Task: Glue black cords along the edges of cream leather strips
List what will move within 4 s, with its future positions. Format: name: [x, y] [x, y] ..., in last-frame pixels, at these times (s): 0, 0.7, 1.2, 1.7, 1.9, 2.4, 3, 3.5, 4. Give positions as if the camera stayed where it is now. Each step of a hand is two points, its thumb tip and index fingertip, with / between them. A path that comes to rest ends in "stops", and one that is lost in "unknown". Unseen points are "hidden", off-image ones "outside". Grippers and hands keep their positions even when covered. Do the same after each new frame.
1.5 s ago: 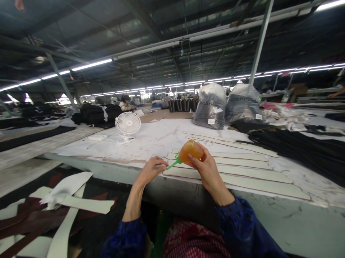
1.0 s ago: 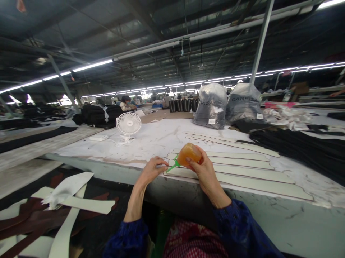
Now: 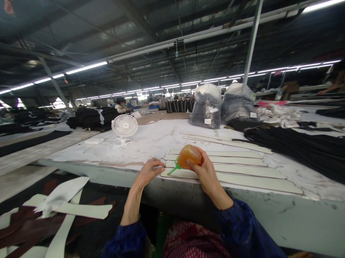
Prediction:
amber glue bottle with green nozzle: [188, 157] [204, 158] [220, 159] [238, 160] [248, 162] [278, 167] [314, 173] outside outside
right hand: [187, 159]/[193, 147] [204, 159]/[208, 147] [220, 162]/[223, 148] [239, 163]/[240, 150] [250, 163]/[251, 151] [281, 168]/[282, 155] [320, 175]/[320, 161] outside outside

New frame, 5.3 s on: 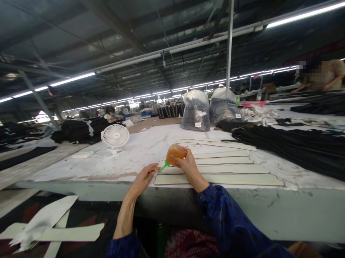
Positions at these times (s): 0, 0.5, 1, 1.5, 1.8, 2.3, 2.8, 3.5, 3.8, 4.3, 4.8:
amber glue bottle with green nozzle: [175, 155] [184, 154] [192, 153] [195, 154] [206, 154] [229, 154] [255, 154] [303, 154] [306, 154] [263, 145] [198, 136]
left hand: [156, 172]/[158, 164] [155, 172]/[158, 165] [155, 171]/[158, 167] [156, 171]/[159, 168] [156, 171]/[159, 169] [157, 171]/[159, 169] [155, 171]/[161, 169] [162, 169]/[162, 170] [162, 169]/[161, 168] [161, 166]/[159, 166] [157, 164]/[159, 159]
right hand: [170, 155]/[180, 148] [180, 155]/[189, 147] [189, 152]/[197, 147] [192, 154]/[200, 148] [203, 153]/[210, 147] [227, 153]/[233, 146] [253, 152]/[261, 146] [299, 152]/[314, 146] [302, 153]/[319, 146] [263, 140]/[261, 139] [198, 132]/[197, 130]

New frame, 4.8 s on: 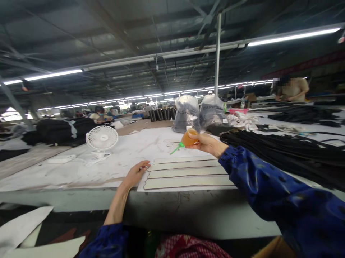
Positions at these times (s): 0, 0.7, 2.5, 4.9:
amber glue bottle with green nozzle: [189, 139] [163, 151] [197, 148] [201, 141]
right hand: [188, 136]/[188, 134] [158, 148]/[163, 144] [195, 146]/[199, 142] [200, 139]/[200, 137]

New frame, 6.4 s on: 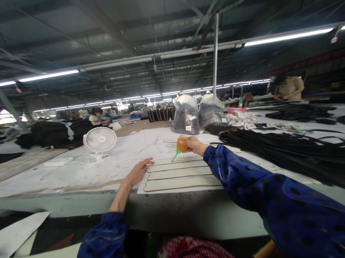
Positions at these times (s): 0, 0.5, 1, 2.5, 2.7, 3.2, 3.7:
amber glue bottle with green nozzle: [182, 144] [196, 143] [211, 142] [258, 141] [232, 142] [181, 144] [166, 151]
right hand: [178, 142]/[182, 140] [190, 141]/[193, 140] [206, 141]/[207, 139] [250, 139]/[252, 137] unknown

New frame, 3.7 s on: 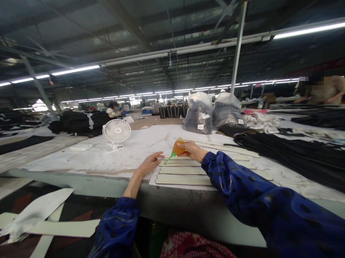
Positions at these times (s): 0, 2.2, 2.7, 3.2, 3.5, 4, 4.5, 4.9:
amber glue bottle with green nozzle: [178, 148] hidden [133, 157] stops
flat black cord: hidden outside [320, 215] [227, 236] [191, 205] [161, 178] [159, 181] [159, 181]
right hand: [176, 145]/[177, 143] outside unknown

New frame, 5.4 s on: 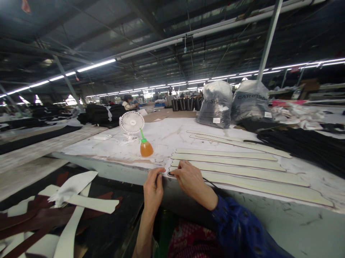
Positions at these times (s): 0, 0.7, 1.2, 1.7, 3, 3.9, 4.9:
flat black cord: [171, 174] [171, 173] [172, 173] [185, 172] [187, 176] stops
left hand: [160, 174]/[164, 171] [163, 175]/[166, 170] [163, 176]/[169, 169] [164, 176]/[172, 168] [167, 177]/[176, 173] [163, 174]/[165, 168] [170, 168]/[175, 165]
right hand: [176, 172]/[170, 175] [177, 173]/[171, 175] [175, 172]/[170, 175] [194, 170]/[188, 170] [200, 175]/[191, 175] stops

